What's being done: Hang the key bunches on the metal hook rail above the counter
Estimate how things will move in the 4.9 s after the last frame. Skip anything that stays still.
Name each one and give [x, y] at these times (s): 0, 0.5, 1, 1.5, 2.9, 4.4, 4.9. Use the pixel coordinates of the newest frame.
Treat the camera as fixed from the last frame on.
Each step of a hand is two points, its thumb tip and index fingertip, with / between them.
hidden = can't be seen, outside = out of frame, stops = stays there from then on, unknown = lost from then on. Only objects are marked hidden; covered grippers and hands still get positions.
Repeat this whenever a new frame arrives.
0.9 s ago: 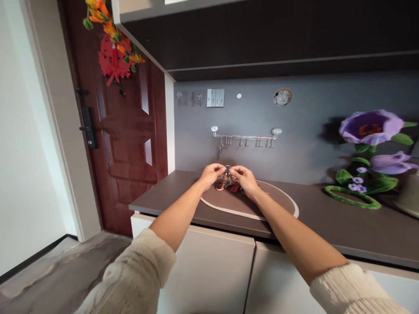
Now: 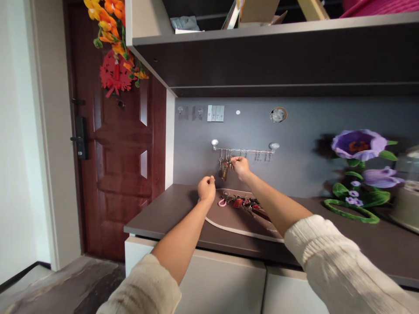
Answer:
key bunch with pink loop: [223, 202] [223, 202] [223, 202] [223, 202] [224, 200] [227, 195] [235, 195]
left hand: [212, 176]/[215, 183] [213, 176]/[216, 182] [213, 176]/[216, 183] [217, 180]/[219, 185] [224, 200]/[220, 203] [215, 182]/[220, 184] [224, 183]/[227, 184]
right hand: [231, 160]/[230, 160] [227, 156]/[225, 157] [228, 160]/[226, 162] [231, 163]/[230, 162] [238, 194]/[233, 191] [235, 189]/[232, 189] [233, 189]/[233, 191]

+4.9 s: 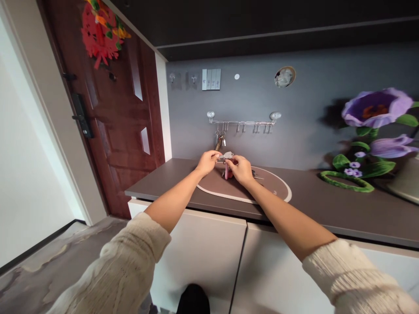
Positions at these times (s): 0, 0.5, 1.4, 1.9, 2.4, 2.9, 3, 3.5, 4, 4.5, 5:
key bunch with pink loop: [227, 166] [231, 164] [232, 166] [230, 167] [233, 164] [232, 145] [232, 144] [228, 140] [228, 143] stops
left hand: [218, 155]/[222, 156] [216, 152]/[220, 152] [221, 162]/[224, 165] [222, 164]/[224, 168] [217, 157]/[220, 159] [215, 157]/[218, 159] [216, 157]/[218, 159] [216, 158]/[220, 160] [216, 158]/[219, 160] [217, 158]/[220, 160] [218, 161]/[221, 164]
right hand: [226, 160]/[227, 162] [232, 156]/[231, 157] [235, 153]/[234, 155] [233, 153]/[232, 155] [232, 150]/[233, 153] [233, 134]/[233, 134] [232, 132]/[231, 132] [229, 131]/[227, 130] [229, 134]/[227, 134] [230, 136]/[227, 136] [233, 138]/[231, 138]

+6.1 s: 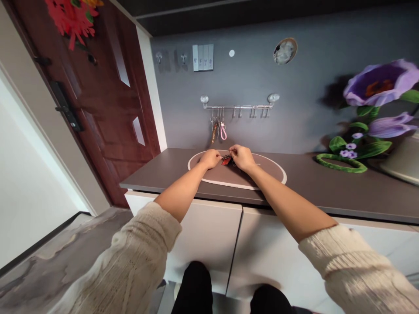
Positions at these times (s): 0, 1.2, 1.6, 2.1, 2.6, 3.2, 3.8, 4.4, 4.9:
small silver key bunch: [223, 158] [221, 150] [223, 150] [225, 151] [226, 152] [226, 151] [232, 136] [229, 124] [226, 119]
left hand: [222, 157]/[222, 160] [219, 149]/[222, 150] [220, 148]/[222, 149] [223, 149]/[225, 149] [225, 148]/[224, 149] [226, 146]/[224, 147] [220, 145]/[220, 152] stops
right hand: [232, 152]/[228, 151] [227, 153]/[225, 150] [229, 149]/[226, 151] [231, 146]/[228, 149] [229, 148]/[227, 151] [229, 147]/[229, 150] [235, 134]/[235, 136] [232, 117]/[231, 119] [228, 116]/[225, 117]

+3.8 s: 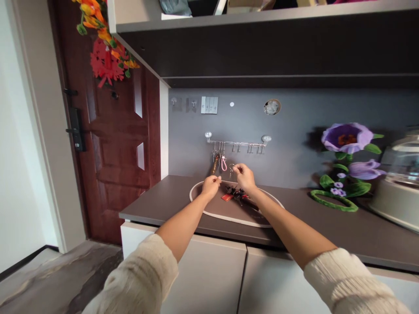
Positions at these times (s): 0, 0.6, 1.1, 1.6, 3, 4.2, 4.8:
small silver key bunch: [232, 169] [228, 157] [226, 153] [226, 154] [224, 158] stops
left hand: [220, 177]/[220, 183] [216, 177]/[218, 183] [217, 177]/[219, 184] [218, 177]/[219, 184] [219, 178]/[219, 185] [225, 184]/[224, 189] [227, 189]/[227, 192]
right hand: [234, 167]/[234, 170] [231, 152]/[230, 153] [227, 150]/[224, 151] [226, 148]/[224, 150] [226, 160]/[225, 159] [234, 175]/[234, 175] [241, 187]/[238, 186]

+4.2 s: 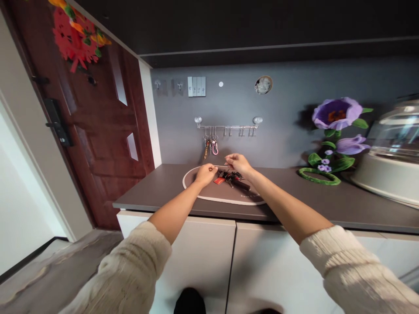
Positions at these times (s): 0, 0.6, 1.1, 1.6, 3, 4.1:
left hand: [217, 168]/[216, 173] [219, 173]/[220, 175] [220, 173]/[220, 176] [220, 174]/[220, 176] [219, 171]/[220, 173] [220, 164]/[223, 166]
right hand: [226, 159]/[226, 159] [233, 170]/[230, 169] [233, 172]/[232, 175] [231, 174]/[231, 177] [231, 160]/[232, 162] [225, 166]/[226, 166]

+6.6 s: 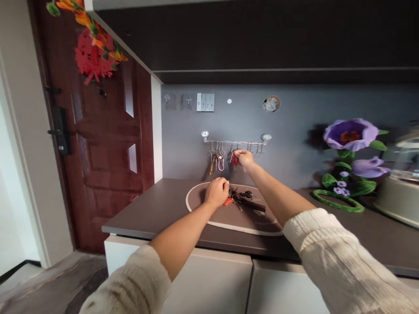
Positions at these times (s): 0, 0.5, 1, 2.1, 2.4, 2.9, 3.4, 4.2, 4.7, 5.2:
key bunch with black fob and orange tag: [232, 198] [232, 198] [232, 198] [232, 198] [232, 198] [232, 198] [232, 198] [242, 194] stops
left hand: [227, 181]/[227, 187] [227, 181]/[226, 187] [226, 181]/[226, 188] [228, 183]/[227, 188] [228, 183]/[228, 188] [235, 181]/[235, 186] [236, 184]/[236, 188] [237, 185]/[239, 186] [234, 184]/[237, 186] [235, 183]/[237, 185]
right hand: [233, 153]/[234, 154] [233, 153]/[233, 152] [234, 157]/[232, 156] [238, 160]/[236, 161] [242, 169]/[241, 170] [245, 193]/[245, 193] [243, 194]/[243, 197] [245, 184]/[242, 186] [241, 183]/[240, 184] [241, 184]/[241, 186]

